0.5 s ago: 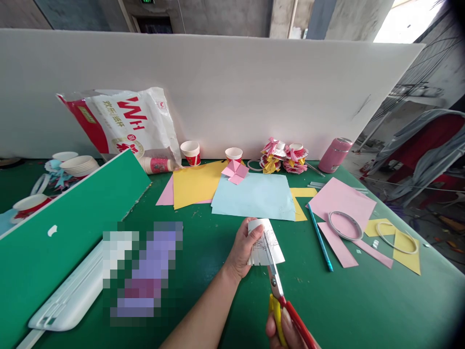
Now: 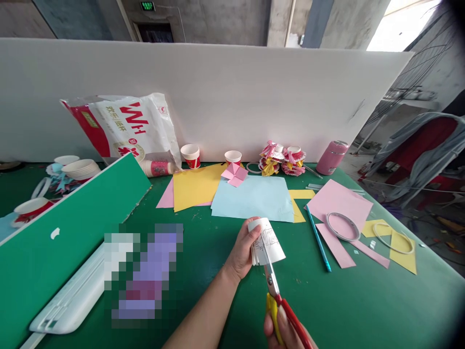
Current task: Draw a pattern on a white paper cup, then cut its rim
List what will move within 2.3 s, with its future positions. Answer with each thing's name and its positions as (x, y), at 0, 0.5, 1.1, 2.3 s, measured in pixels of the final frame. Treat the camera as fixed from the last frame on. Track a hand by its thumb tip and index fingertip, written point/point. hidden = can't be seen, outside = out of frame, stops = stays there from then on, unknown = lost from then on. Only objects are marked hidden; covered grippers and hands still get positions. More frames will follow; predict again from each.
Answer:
white paper cup with drawn pattern: (265, 241) (257, 240) stops
red and yellow scissors: hidden (307, 266) (306, 250) (303, 260)
left hand: (259, 226)/(261, 221) (247, 218)/(253, 219) (248, 221)/(256, 222) (249, 221)/(256, 221)

